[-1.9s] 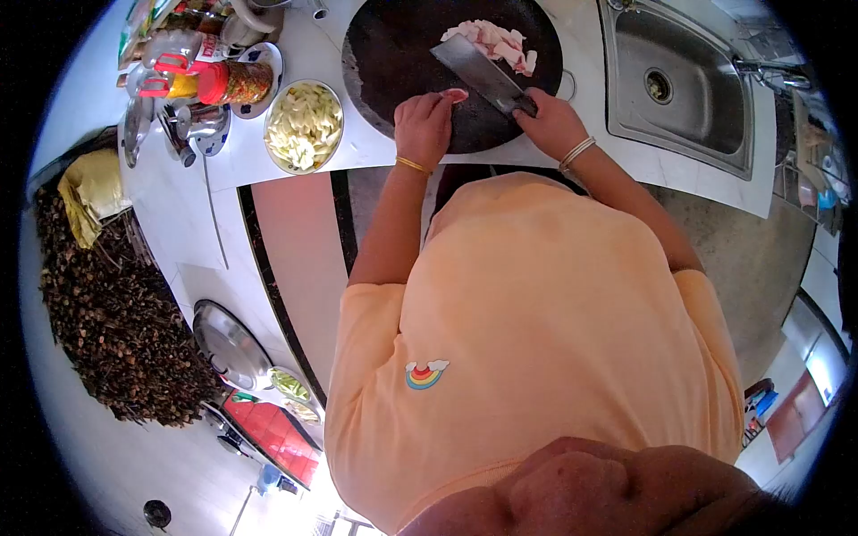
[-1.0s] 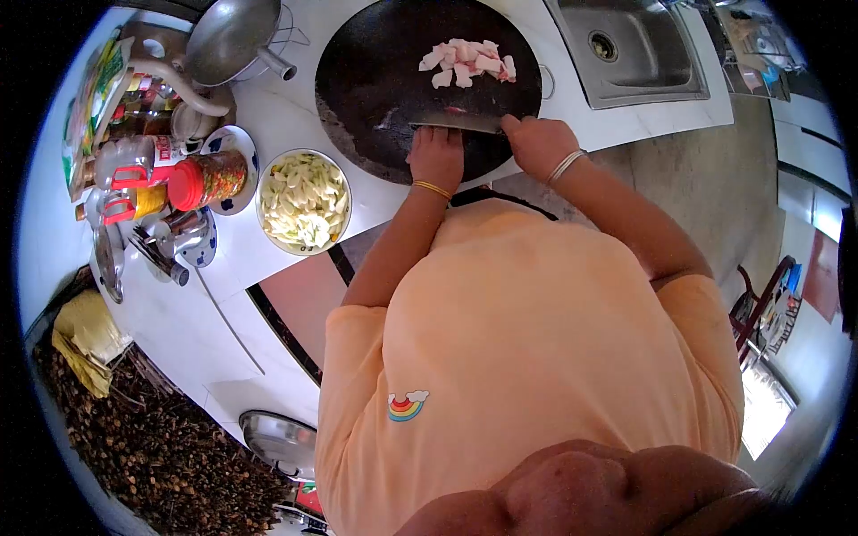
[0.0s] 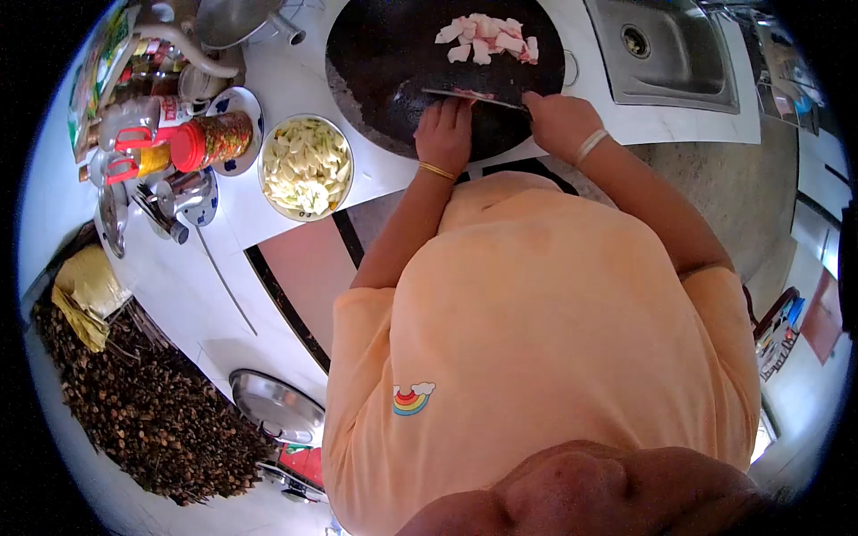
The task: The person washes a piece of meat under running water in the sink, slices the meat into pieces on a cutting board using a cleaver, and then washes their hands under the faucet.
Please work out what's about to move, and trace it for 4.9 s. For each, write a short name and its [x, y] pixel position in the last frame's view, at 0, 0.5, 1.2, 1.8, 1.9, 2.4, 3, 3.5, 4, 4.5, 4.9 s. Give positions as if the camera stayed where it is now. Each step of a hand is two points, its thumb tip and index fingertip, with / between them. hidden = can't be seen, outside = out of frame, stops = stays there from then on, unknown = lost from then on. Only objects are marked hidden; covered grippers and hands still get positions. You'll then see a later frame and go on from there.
steel cleaver: [473, 98] [460, 96] [464, 91] [421, 112] [427, 94] [441, 86] [421, 111] [420, 108] [445, 128] [424, 123] [415, 125]
piece of lean red meat: [464, 102] [462, 102] [457, 107] [453, 114] [453, 115] [447, 115] hidden hidden hidden hidden hidden
left hand: [465, 116]/[465, 99] [464, 116]/[465, 102] [458, 122]/[451, 110] [455, 131]/[453, 117] [460, 128]/[455, 118] [459, 126]/[454, 117] [458, 130]/[449, 122] [458, 129]/[450, 122] [451, 132]/[439, 123] [450, 133]/[442, 128] [451, 133]/[447, 128]
right hand: [533, 117]/[530, 105] [524, 118]/[522, 109] [521, 113]/[516, 105] [491, 119]/[484, 105] [489, 111]/[483, 99] [498, 106]/[496, 97] [485, 128]/[486, 118] [484, 120]/[475, 107] [516, 143]/[514, 132] [495, 137]/[490, 124] [483, 137]/[480, 127]

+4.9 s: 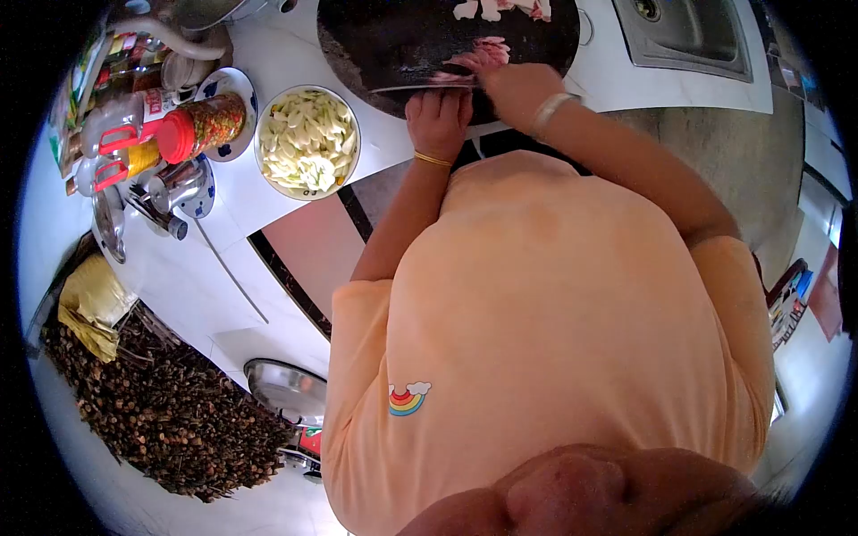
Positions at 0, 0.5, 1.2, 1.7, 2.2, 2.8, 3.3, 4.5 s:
steel cleaver: [426, 87] [418, 74] [422, 75] [420, 82] [436, 51] [436, 77] [444, 80] [447, 58]
left hand: [466, 94]/[462, 89] [465, 94]/[459, 91] [458, 113]/[457, 98] [453, 110]/[460, 96] [450, 111]/[453, 99] [459, 106]/[459, 93] [457, 110]/[460, 98] [463, 84]/[465, 74]
right hand: [502, 98]/[497, 87] [488, 84]/[484, 74] [502, 85]/[487, 64] [491, 90]/[491, 79] [497, 82]/[506, 71] [508, 91]/[505, 80] [525, 92]/[520, 84] [508, 82]/[516, 72]

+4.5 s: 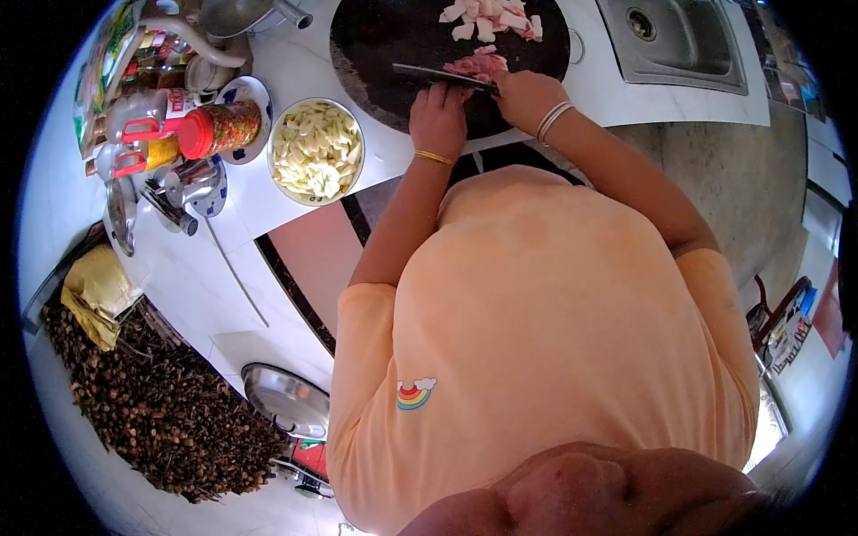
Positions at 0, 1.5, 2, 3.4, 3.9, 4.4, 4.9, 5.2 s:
steel cleaver: [444, 76] [436, 81] [446, 80] [475, 66] [468, 73] [451, 72] [443, 92] [449, 96]
piece of lean red meat: [461, 92] [461, 103] [461, 102] [437, 90] [441, 102] [447, 101] stops
left hand: [458, 100]/[460, 91] [457, 114]/[460, 101] [453, 115]/[460, 100] [435, 96]/[432, 91] [426, 117]/[422, 103] [441, 117]/[454, 98] [435, 113]/[445, 104] [439, 116]/[449, 108]
right hand: [499, 98]/[507, 89] [493, 97]/[495, 91] [511, 98]/[505, 90] [516, 107]/[527, 103] [511, 105]/[521, 96] [504, 100]/[515, 91] [499, 109]/[507, 101] [512, 110]/[514, 104]

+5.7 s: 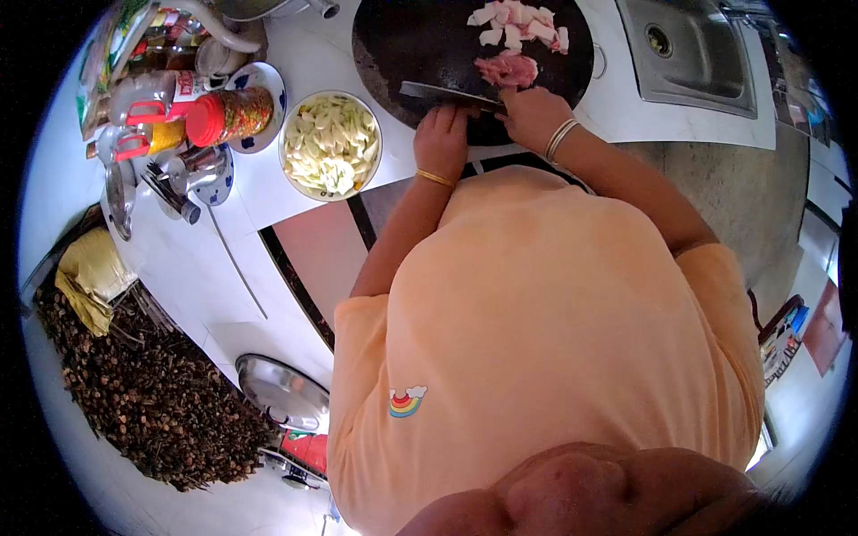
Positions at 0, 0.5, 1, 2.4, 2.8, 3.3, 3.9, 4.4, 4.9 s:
steel cleaver: [450, 95] [472, 100] [498, 44] [557, 39] [585, 46] [589, 73] [602, 78] [673, 53] [571, 36]
piece of lean red meat: [469, 113] [468, 114] [470, 108] [507, 64] [524, 68] hidden hidden hidden hidden
pile of lean red meat slices: [507, 70] [507, 70] [507, 70] [507, 70] [507, 70] [497, 75] [462, 84] [489, 82] [489, 82]
pile of pale fatty meat slices: [517, 25] [517, 25] [517, 25] [517, 25] [517, 25] [517, 25] [517, 25] [517, 25] [547, 22]
left hand: [461, 123]/[466, 110] [458, 122]/[462, 109] [468, 108]/[468, 106] [493, 66]/[507, 66] [516, 73]/[509, 59] [546, 84]/[530, 63] [535, 101]/[534, 89] [503, 42]/[481, 20] [539, 23]/outside
right hand: [508, 115]/[515, 107] [527, 124]/[535, 115] [529, 92]/[540, 84] [546, 78]/[551, 93] [574, 90]/[570, 101] [581, 129]/[586, 129] [588, 129]/[589, 130] [656, 93]/[649, 104] [582, 74]/[587, 84]

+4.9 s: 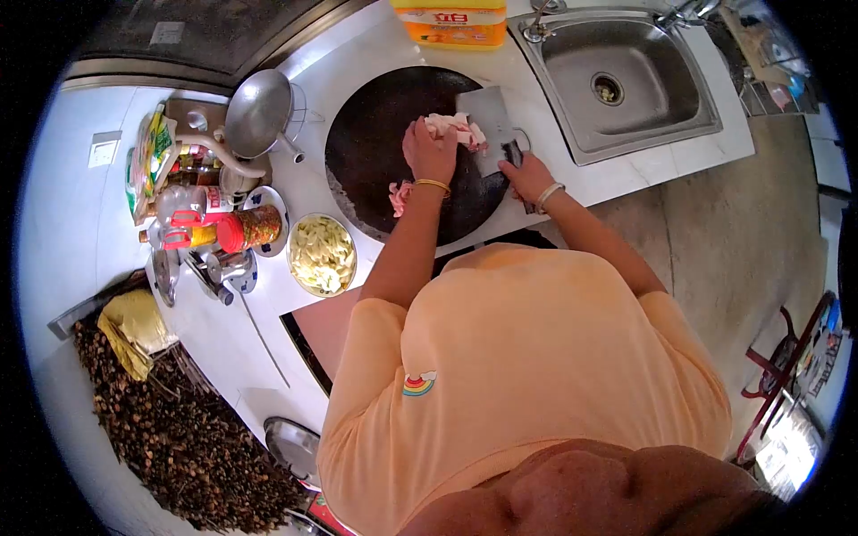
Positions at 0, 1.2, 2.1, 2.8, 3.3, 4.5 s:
steel cleaver: [489, 130] [455, 138] stops
left hand: [453, 131]/[421, 117] [429, 155]/[417, 151] [414, 133]/[413, 136] [489, 115]/[495, 113] [654, 27]/[650, 34] [642, 38]/[642, 34]
right hand: [501, 165]/[513, 171] [477, 124]/[471, 116] [498, 135]/[497, 134] [689, 51]/[693, 51] [694, 22]/[689, 27] [618, 43]/[607, 40]

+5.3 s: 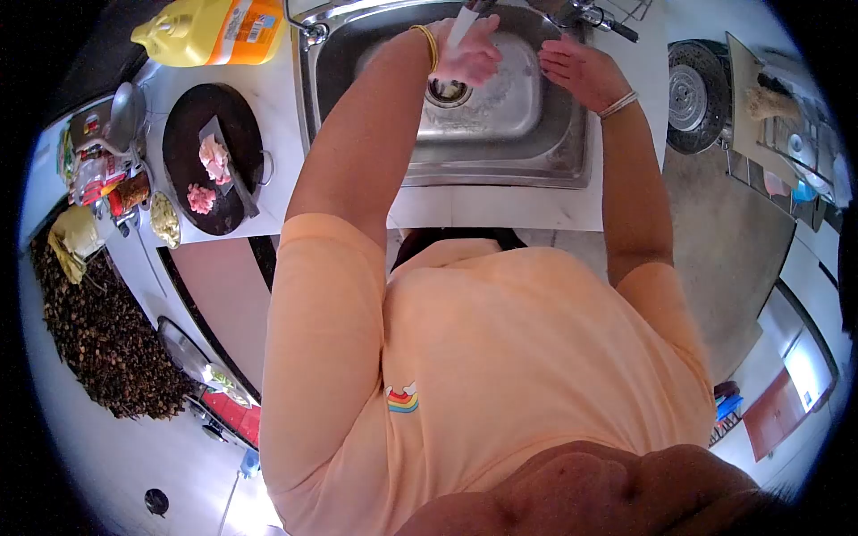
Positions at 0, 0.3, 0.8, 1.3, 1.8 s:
left hand: [497, 26]/[497, 62] outside/[534, 29] [433, 7]/[466, 21] [441, 29]/[439, 38] [371, 163]/[366, 132]
right hand: [558, 42]/[535, 47] [611, 59]/[611, 53] [626, 36]/[635, 34] [609, 44]/[621, 40] [443, 86]/[441, 76]

